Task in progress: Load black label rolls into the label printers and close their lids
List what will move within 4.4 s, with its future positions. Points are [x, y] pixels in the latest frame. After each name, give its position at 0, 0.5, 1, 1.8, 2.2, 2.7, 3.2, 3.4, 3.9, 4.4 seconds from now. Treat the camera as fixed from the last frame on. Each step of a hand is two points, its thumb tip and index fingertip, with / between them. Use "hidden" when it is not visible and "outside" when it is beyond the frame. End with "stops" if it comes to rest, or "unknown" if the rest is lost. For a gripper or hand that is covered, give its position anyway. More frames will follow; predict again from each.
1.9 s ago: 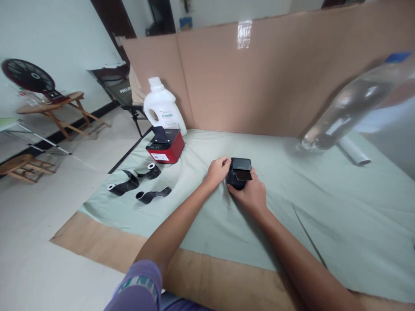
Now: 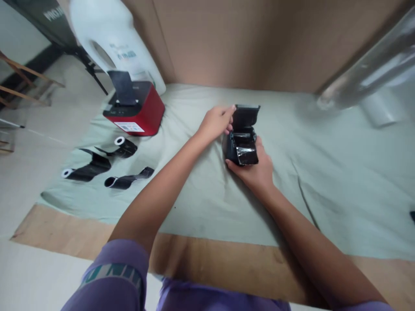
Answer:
black label roll with white core: [243, 141] [248, 134] [212, 125] [101, 171] stops
black label roll with white core: [71, 174] [71, 174] [71, 174] [67, 171] [66, 170] [47, 160] [229, 132] [242, 134] [231, 139] [242, 128]
left hand: [235, 107]/[235, 118] [240, 140]/[245, 135] [216, 133]/[211, 128] [110, 167]/[102, 176] [80, 169]/[75, 167] [66, 163]/[62, 157] [236, 140]/[229, 121] [254, 137]/[247, 129] [241, 149]/[226, 126] [246, 157]/[225, 134]

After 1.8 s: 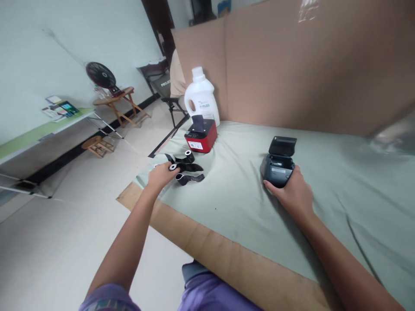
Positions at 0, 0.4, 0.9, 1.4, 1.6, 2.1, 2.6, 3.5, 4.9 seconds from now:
black label roll with white core: [158, 165] [158, 164] [153, 157] [273, 154] [281, 158] [269, 164] [280, 157] [281, 164] hidden
left hand: [179, 168]/[172, 173] [165, 166]/[161, 164] [161, 160]/[158, 157] [278, 159]/[273, 148] [291, 161]/[285, 156] [278, 172]/[265, 154] [283, 179]/[264, 160] [285, 191]/[287, 183] [281, 197]/[289, 200]
right hand: [266, 180]/[288, 168] [266, 180]/[288, 168] [267, 180]/[290, 167] [298, 158]/[288, 151] [291, 161]/[281, 163] [281, 165]/[274, 165] [287, 157]/[280, 153] [288, 152]/[296, 140] [278, 163]/[285, 154]

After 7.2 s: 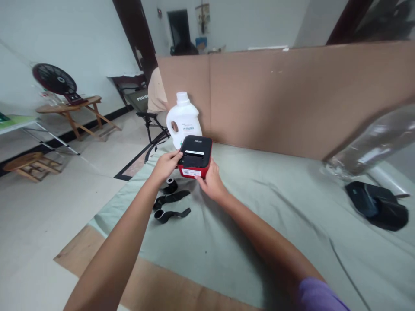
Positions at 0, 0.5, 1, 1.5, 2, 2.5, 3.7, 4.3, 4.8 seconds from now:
red and black label printer: [195, 157] [273, 197] [272, 199] [271, 199] [275, 199] [274, 198] stops
black label roll with white core: hidden hidden hidden hidden hidden [277, 187] [272, 198] [268, 203] [268, 188]
left hand: [183, 154]/[186, 153] [254, 193]/[251, 184] [253, 198]/[251, 189] [253, 197]/[251, 200] [258, 204]/[254, 195] [274, 218]/[269, 188] [270, 232]/[262, 200] [259, 217]/[266, 211] [257, 222]/[266, 216]
right hand: [196, 176]/[208, 157] [270, 221]/[283, 197] [270, 223]/[284, 200] [272, 223]/[294, 198] [280, 220]/[294, 195] [300, 196]/[293, 181] [267, 188]/[269, 194] [271, 206]/[263, 197] [271, 184]/[265, 179]

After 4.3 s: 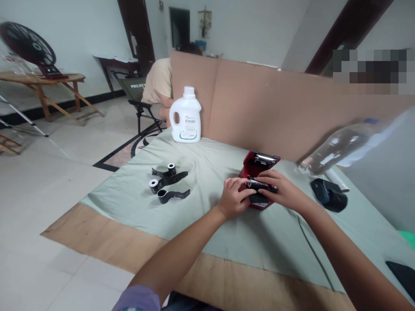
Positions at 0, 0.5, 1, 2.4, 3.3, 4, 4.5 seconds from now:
black label roll with white core: [258, 185] [259, 174] [231, 180] [227, 183] [215, 182] [186, 155] [186, 155]
left hand: [250, 196]/[255, 193] [249, 199]/[256, 195] [226, 181]/[229, 171] [231, 198]/[227, 175] [201, 167]/[218, 174] [214, 175]/[218, 184] unknown
right hand: [260, 187]/[254, 181] [262, 170]/[257, 167] [229, 178]/[230, 170] [232, 178]/[231, 176] [219, 178]/[214, 173] [183, 156]/[184, 152] [159, 169]/[157, 168]

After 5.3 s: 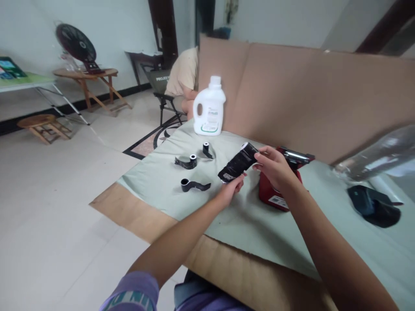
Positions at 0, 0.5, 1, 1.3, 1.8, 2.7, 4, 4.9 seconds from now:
red and black label printer: [282, 183] [282, 183] [288, 181] [290, 181] [291, 180] [287, 184] [282, 186] [281, 186]
black label roll with white core: [248, 152] [286, 177] [281, 178] [280, 178] [291, 179] hidden hidden hidden
black label roll with white core: [207, 149] [207, 149] [207, 149] [207, 149] [207, 149] [207, 149] hidden [176, 167]
left hand: [245, 173]/[246, 177] [267, 198]/[277, 196] [281, 200]/[286, 194] [285, 197]/[289, 194] [288, 197]/[292, 198] [277, 183]/[277, 174] [230, 153]/[226, 145] [182, 169]/[180, 166]
right hand: [253, 154]/[257, 153] [294, 175]/[289, 174] [288, 177]/[279, 174] [285, 178]/[277, 176] [311, 160]/[310, 161] [304, 187]/[306, 173] [305, 187]/[302, 175] [301, 187]/[300, 174]

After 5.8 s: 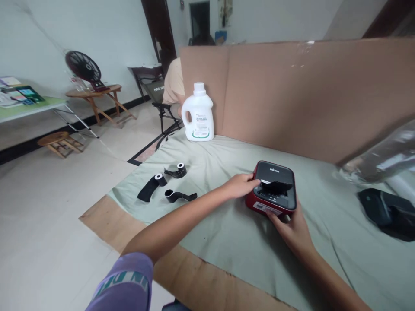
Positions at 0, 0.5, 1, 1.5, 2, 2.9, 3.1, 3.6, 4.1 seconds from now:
small black label printer: [387, 213] [387, 213] [387, 213] [387, 213] [394, 216] [269, 194] stops
red and black label printer: [272, 190] [200, 142] [195, 148] stops
left hand: [260, 179]/[262, 180] [191, 134]/[195, 137] [175, 132]/[180, 135] [276, 244]/[282, 223] [277, 258]/[284, 234] [280, 272]/[285, 245] [281, 272]/[285, 245] [255, 194]/[260, 192] [250, 193]/[257, 182]

